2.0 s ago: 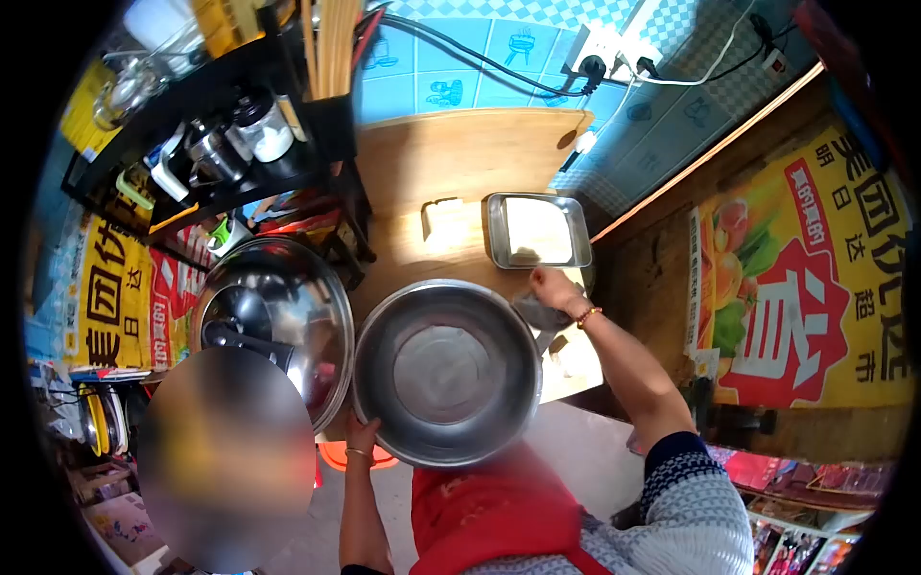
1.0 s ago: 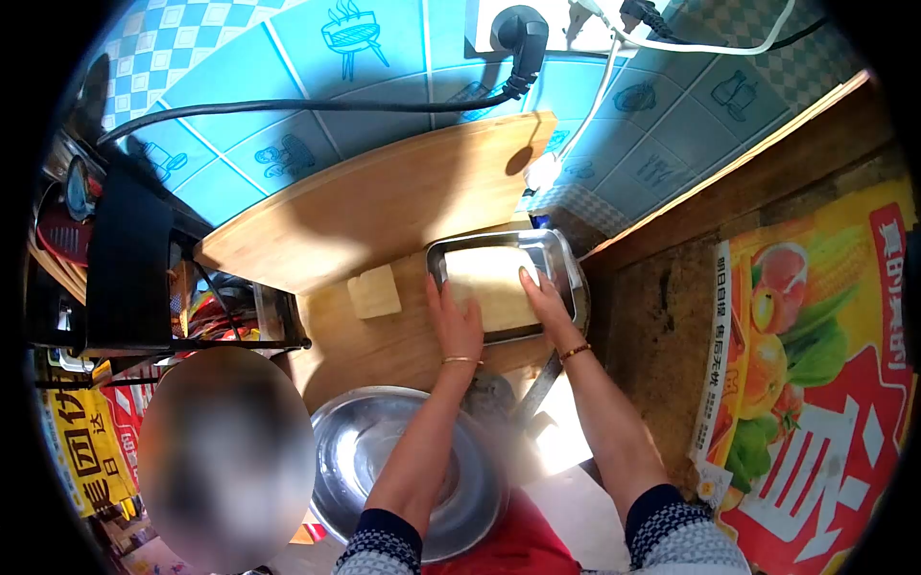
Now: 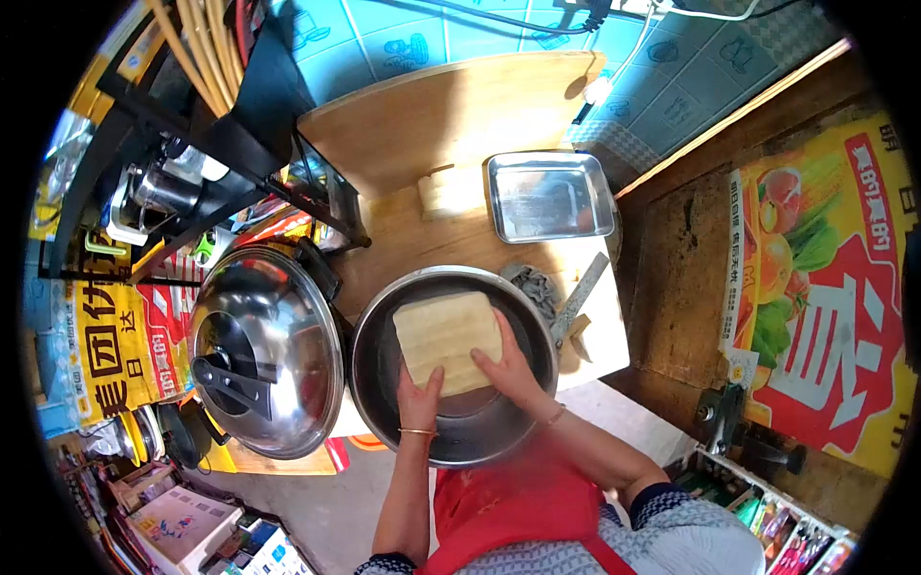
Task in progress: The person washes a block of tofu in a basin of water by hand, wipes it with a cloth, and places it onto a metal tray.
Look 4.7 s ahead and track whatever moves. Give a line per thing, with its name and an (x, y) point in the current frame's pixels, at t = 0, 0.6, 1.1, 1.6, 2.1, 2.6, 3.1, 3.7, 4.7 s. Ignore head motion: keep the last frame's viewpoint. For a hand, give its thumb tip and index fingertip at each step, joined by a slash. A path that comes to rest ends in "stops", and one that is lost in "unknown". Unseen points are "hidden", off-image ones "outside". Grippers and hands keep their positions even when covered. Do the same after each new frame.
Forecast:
rectangular metal tray: (550, 197) (550, 197) (550, 197) (546, 192) (531, 204) (589, 428) (632, 503) (660, 491) (634, 567)
gray cloth: (534, 289) (530, 281) (520, 270) (560, 182) (483, 248) (566, 408) (592, 502) (584, 528) (662, 507)
left hand: (440, 368)/(419, 350) (417, 372)/(390, 355) (503, 265)/(521, 262) (508, 194)/(490, 202) (451, 222)/(471, 220) (477, 486)/(495, 448) (553, 550)/(584, 519) (574, 548)/(580, 518) outside
right hand: (474, 353)/(496, 310) (532, 296)/(530, 270) (532, 275)/(535, 244) (544, 186)/(563, 163) (503, 277)/(495, 264) (584, 492)/(604, 472) (624, 545)/(641, 535) (608, 572)/(612, 570) (663, 554)/(670, 551)

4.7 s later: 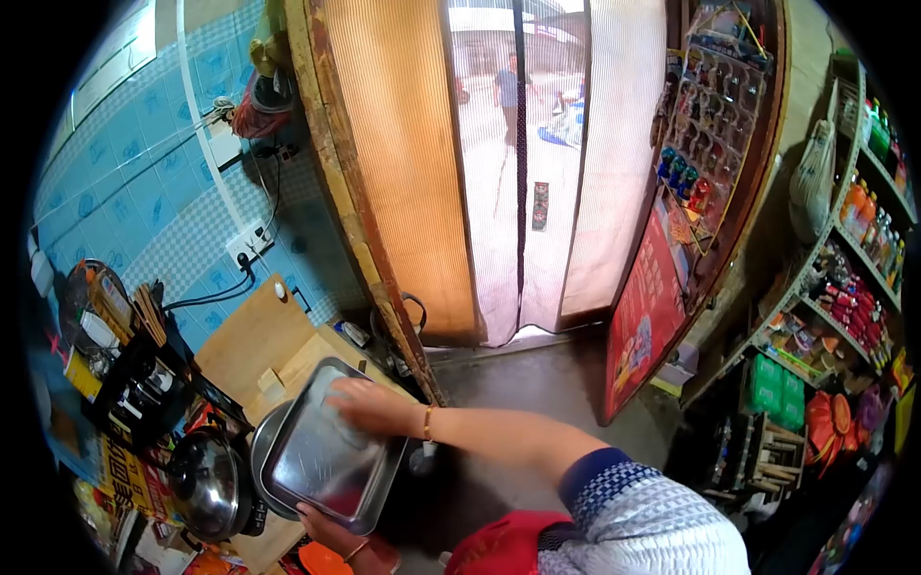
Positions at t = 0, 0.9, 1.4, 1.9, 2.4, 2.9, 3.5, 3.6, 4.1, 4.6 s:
large pale tofu block: (290, 451) (290, 451) (290, 451) (290, 451) (290, 451) (290, 451) (290, 450) (291, 452) (283, 465) (275, 463)
rectangular metal tray: (335, 446) (372, 478) (293, 482) (268, 480) (294, 368) (327, 366) (311, 366) stops
gray cloth: (347, 410) (297, 453) (344, 467) (328, 480) (361, 444) (335, 371) (329, 388) stops
left hand: (297, 504)/(312, 488) (317, 507)/(319, 502) (281, 532)/(268, 522) (275, 521)/(272, 516) (298, 395)/(306, 394) (312, 382)/(324, 386) (279, 457)/(268, 458) (283, 458)/(272, 461) (283, 472)/(268, 474) (296, 457)/(284, 444)
right hand: (348, 426)/(332, 412) (322, 462)/(294, 445) (342, 435)/(336, 427) (322, 469)/(314, 459) (373, 431)/(369, 423) (338, 366)/(340, 361) (299, 438)/(306, 429) (298, 439)/(308, 431) (294, 442)/(297, 436) (280, 451)/(283, 446)

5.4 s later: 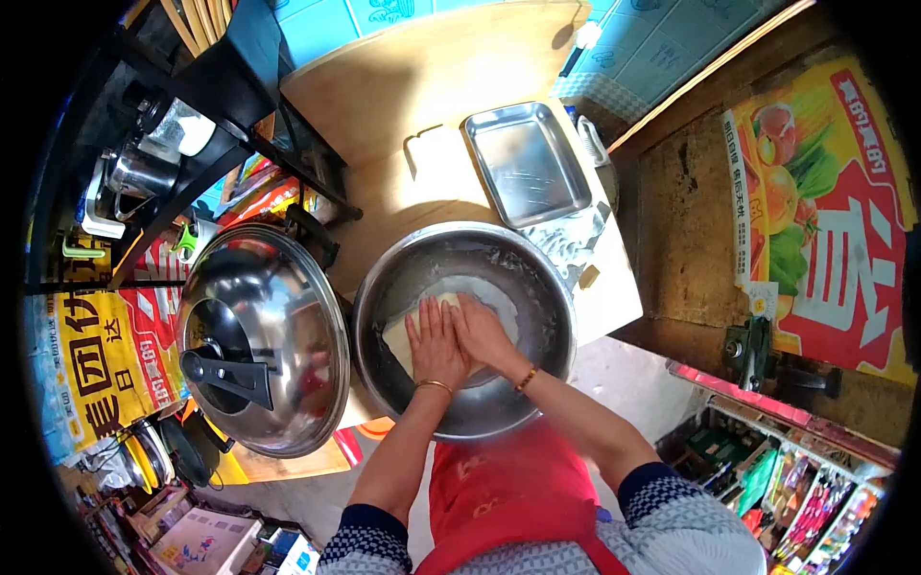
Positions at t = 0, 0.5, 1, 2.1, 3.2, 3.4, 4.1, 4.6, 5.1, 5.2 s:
large pale tofu block: (432, 338) (437, 340) (439, 338) (442, 344) (442, 339) (437, 339) (442, 338) (438, 347) (451, 345) (445, 344)
right hand: (454, 305)/(458, 295) (446, 297)/(448, 296) (446, 298)/(442, 288) (436, 291)/(431, 290) (458, 311)/(455, 289) (467, 338)/(465, 309) (463, 315)/(468, 294) (472, 359)/(482, 349) (493, 319)/(498, 305) (477, 323)/(476, 305)

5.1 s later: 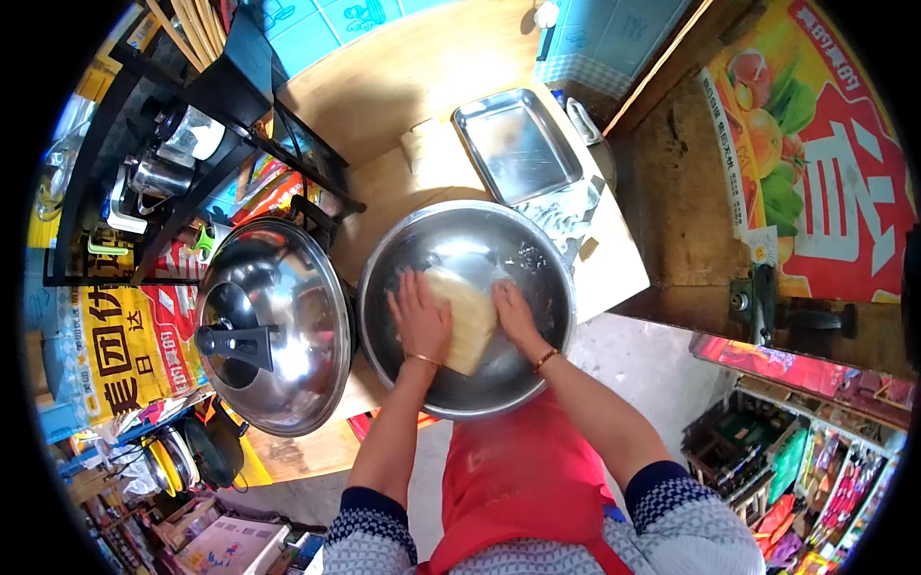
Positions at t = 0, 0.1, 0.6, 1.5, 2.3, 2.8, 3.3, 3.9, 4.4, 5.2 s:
left hand: (449, 306)/(424, 278) (469, 321)/(439, 288) unknown
right hand: (492, 294)/(498, 282) (477, 297)/(476, 281) (455, 289)/(449, 275) (431, 287)/(427, 272) (447, 316)/(435, 287) (426, 309)/(412, 280) (469, 262)/(468, 247) (444, 329)/(426, 295) (429, 328)/(412, 291) (447, 294)/(455, 286)

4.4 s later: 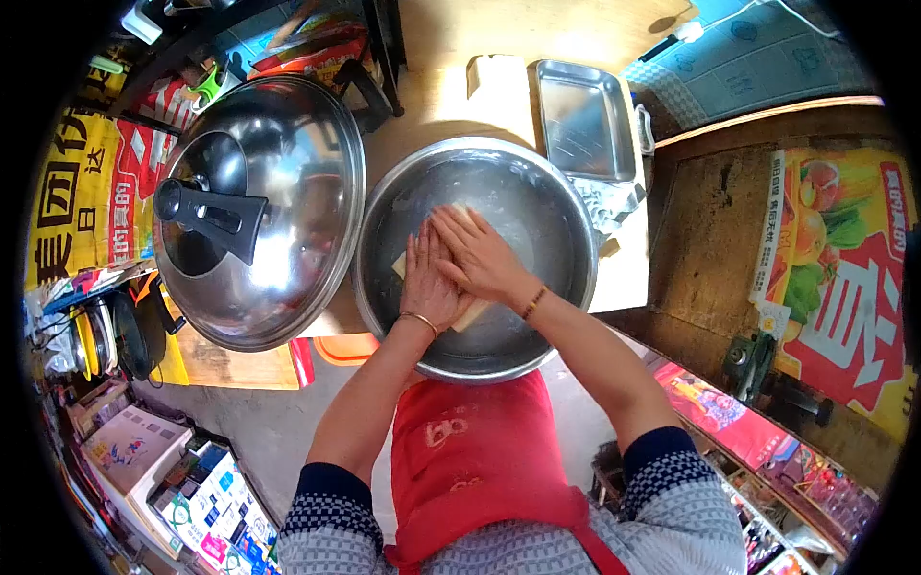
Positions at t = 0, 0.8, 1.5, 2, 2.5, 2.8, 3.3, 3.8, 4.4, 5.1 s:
large pale tofu block: (450, 269) (455, 266) (452, 263) (455, 266) (457, 270) (471, 268) stops
right hand: (445, 268)/(440, 220) (472, 238)/(478, 232) (458, 213)/(461, 210) (463, 236)/(472, 219) (460, 217)/(468, 207) (490, 253)/(513, 228) (505, 206)/(505, 212) (488, 235)/(483, 230) (467, 223)/(462, 219) (468, 227)/(462, 218)

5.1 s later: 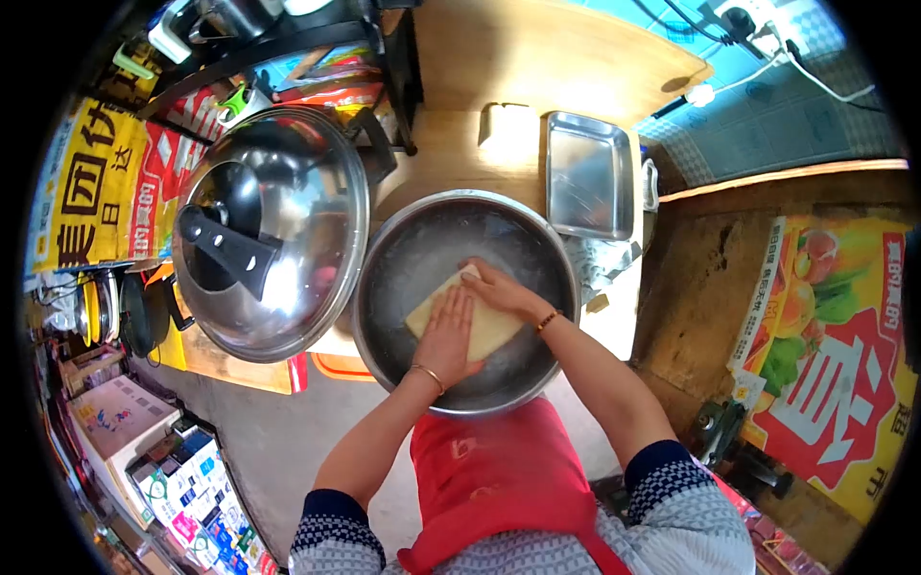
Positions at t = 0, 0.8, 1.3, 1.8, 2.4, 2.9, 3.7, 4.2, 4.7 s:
left hand: (484, 356)/(462, 297) (468, 345)/(458, 302) (405, 306)/(419, 297) (436, 320)/(394, 298) (460, 293)/(403, 278) (455, 292)/(407, 275) (454, 295)/(404, 280) (463, 297)/(409, 271) (460, 296)/(408, 273)
right hand: (464, 277)/(461, 265) (455, 290)/(462, 279) (495, 292)/(491, 295) (515, 290)/(515, 282) (462, 285)/(454, 270) (460, 267)/(457, 261) (463, 284)/(456, 274) (463, 277)/(453, 275) (468, 274)/(456, 270)

